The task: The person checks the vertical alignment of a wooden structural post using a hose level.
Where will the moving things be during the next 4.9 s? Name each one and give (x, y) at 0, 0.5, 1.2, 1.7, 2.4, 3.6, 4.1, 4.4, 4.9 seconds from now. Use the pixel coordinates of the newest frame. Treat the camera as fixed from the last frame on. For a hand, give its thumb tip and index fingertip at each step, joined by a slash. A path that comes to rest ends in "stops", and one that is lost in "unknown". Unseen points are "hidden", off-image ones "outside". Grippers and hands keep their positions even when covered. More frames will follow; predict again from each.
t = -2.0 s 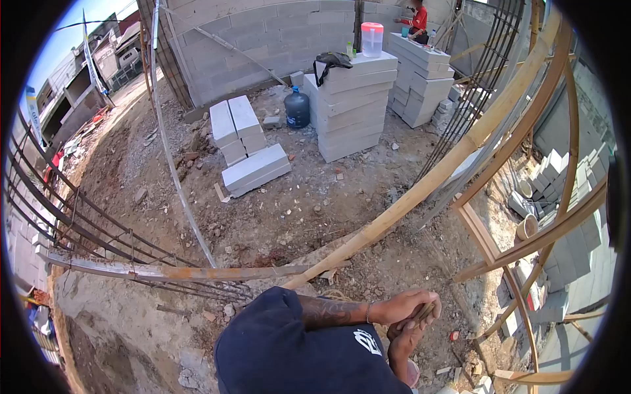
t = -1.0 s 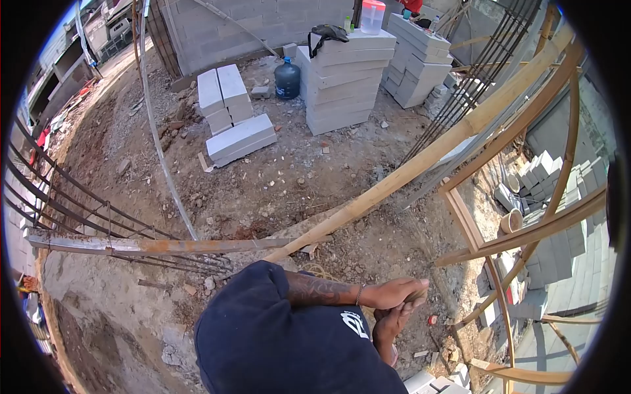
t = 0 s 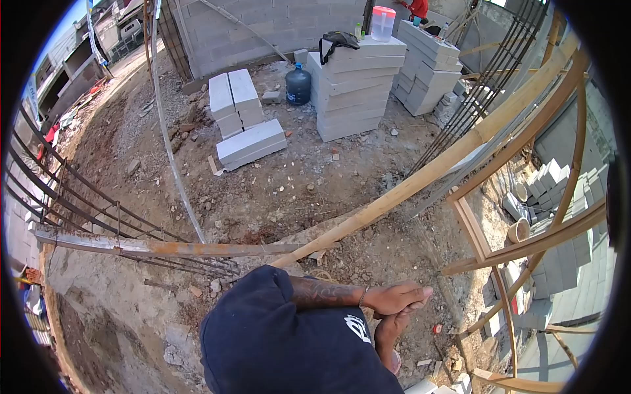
yellowish translucent hose level: (410, 306) (326, 280) (384, 288) (377, 270) (412, 285) (414, 317) (409, 314) (411, 305) (411, 302)
left hand: (430, 287)/(408, 307) (406, 289)/(384, 305) (392, 207)/(379, 233) (344, 187)/(343, 214) (421, 293)/(401, 300) (425, 297)/(406, 304) (424, 290)/(404, 300) (425, 248)/(408, 264) (416, 289)/(396, 297)
right hand: (400, 304)/(396, 301) (364, 298)/(367, 295) (375, 324)/(376, 328) (371, 330)/(375, 335) (377, 337)/(371, 343) (380, 344)/(372, 351) (367, 349)/(364, 353) (373, 344)/(368, 350) (374, 338)/(371, 345)

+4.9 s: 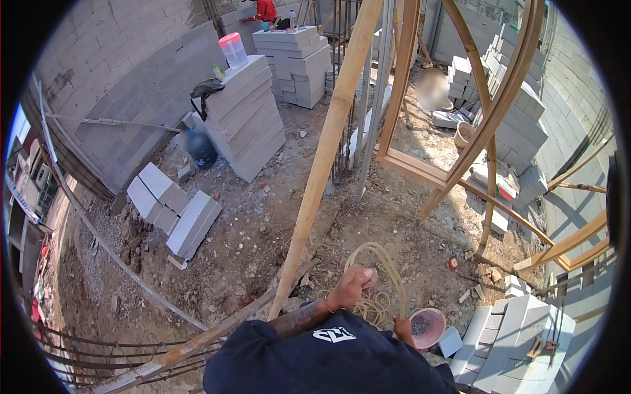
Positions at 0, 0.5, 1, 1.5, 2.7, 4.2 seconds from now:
yellowish translucent hose level: (393, 272) (399, 270) (394, 271) (392, 273) (380, 267) (372, 263)
left hand: (370, 270)/(360, 287) (384, 268)/(375, 284) (377, 268)/(367, 284) (377, 269)/(369, 284) (319, 186)/(317, 182) (326, 191)/(321, 193)
right hand: (394, 318)/(397, 323) (397, 322)/(398, 326) (394, 322)/(398, 327) (394, 319)/(393, 324) (398, 320)/(402, 320) (385, 331)/(390, 335)

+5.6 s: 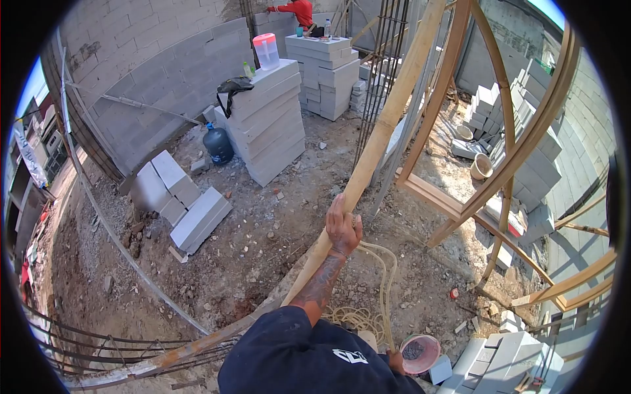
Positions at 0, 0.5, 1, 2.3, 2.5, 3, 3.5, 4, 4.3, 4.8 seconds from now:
yellowish translucent hose level: (386, 286) (387, 286) (384, 291) (384, 293) (385, 294) (387, 316) (386, 322) (389, 324) stops
right hand: (386, 350)/(390, 355) (387, 347)/(391, 351) (386, 344)/(388, 350) (385, 352)/(388, 358) (385, 352)/(387, 359) (382, 358)/(387, 363) (381, 365)/(382, 372) (382, 362)/(383, 370) (384, 355)/(385, 363) (386, 356)/(387, 363)

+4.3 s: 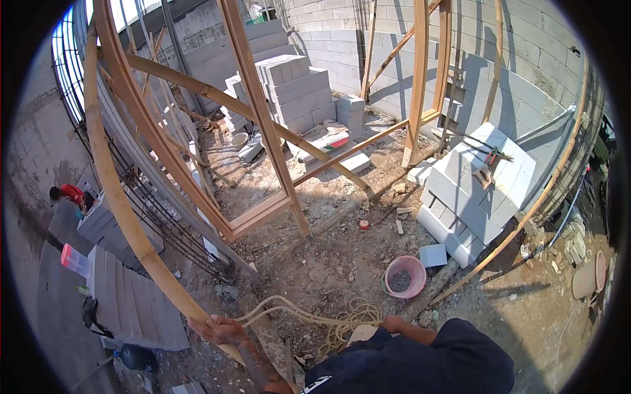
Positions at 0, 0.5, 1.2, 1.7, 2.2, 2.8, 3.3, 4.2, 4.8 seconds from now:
yellowish translucent hose level: (330, 320) (334, 321) (329, 323) (329, 324) (327, 324) (327, 323) (329, 323) (299, 312) (297, 362)
right hand: (377, 326)/(387, 326) (379, 325)/(389, 324) (380, 329)/(389, 326) (379, 328)/(386, 326) (379, 331)/(387, 328) (378, 329)/(386, 326) (381, 329)/(387, 325) (351, 307)/(353, 291) unknown

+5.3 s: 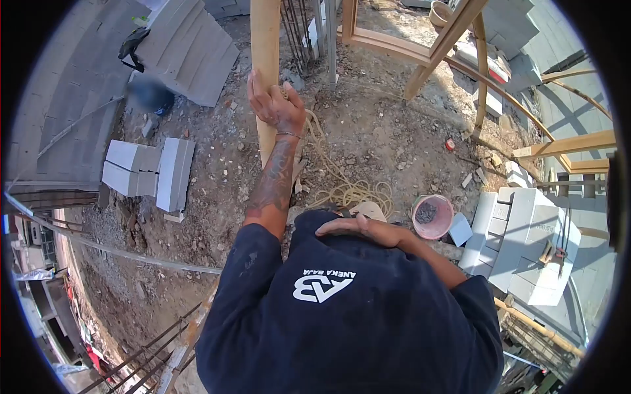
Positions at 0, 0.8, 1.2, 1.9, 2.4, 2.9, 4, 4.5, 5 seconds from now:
yellowish translucent hose level: (347, 189) (335, 184) (338, 190) (361, 197) (370, 191) (362, 184) (354, 195) (383, 202) (398, 210)
left hand: (290, 82)/(280, 87) (285, 81)/(277, 89) (286, 81)/(277, 88) (290, 84)/(281, 91) (290, 81)/(282, 90) (290, 79)/(282, 90) (286, 89)/(278, 97) (382, 192)/(376, 194) (376, 180)/(371, 199)
right hand: (362, 212)/(323, 233) (366, 220)/(336, 215) (348, 241)/(329, 234) (350, 225)/(330, 224) (347, 229)/(332, 222) (350, 185)/(347, 188) (404, 218)/(411, 215) (398, 222)/(400, 226) (381, 197)/(372, 184)

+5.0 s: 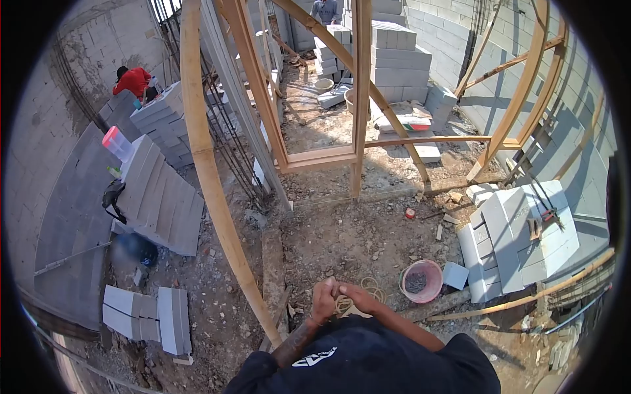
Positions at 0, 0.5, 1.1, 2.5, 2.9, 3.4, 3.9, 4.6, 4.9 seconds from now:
yellowish translucent hose level: (360, 294) (371, 293) (365, 285) (333, 289) (345, 276) (350, 276) (350, 275) (370, 278) (373, 271)
left hand: (329, 280)/(333, 295) (328, 277)/(335, 283) (345, 272)/(351, 266) (329, 282)/(332, 258) (344, 278)/(348, 277) (351, 282)/(350, 283) (350, 282)/(353, 280) (369, 294)/(368, 293) (370, 296)/(372, 292)
right hand: (342, 290)/(333, 284) (334, 303)/(333, 291) (342, 299)/(339, 293) (338, 285)/(337, 277) (353, 273)/(355, 264) (358, 271)/(360, 261) (351, 277)/(352, 262) (374, 273)/(376, 254) (378, 272)/(380, 250)

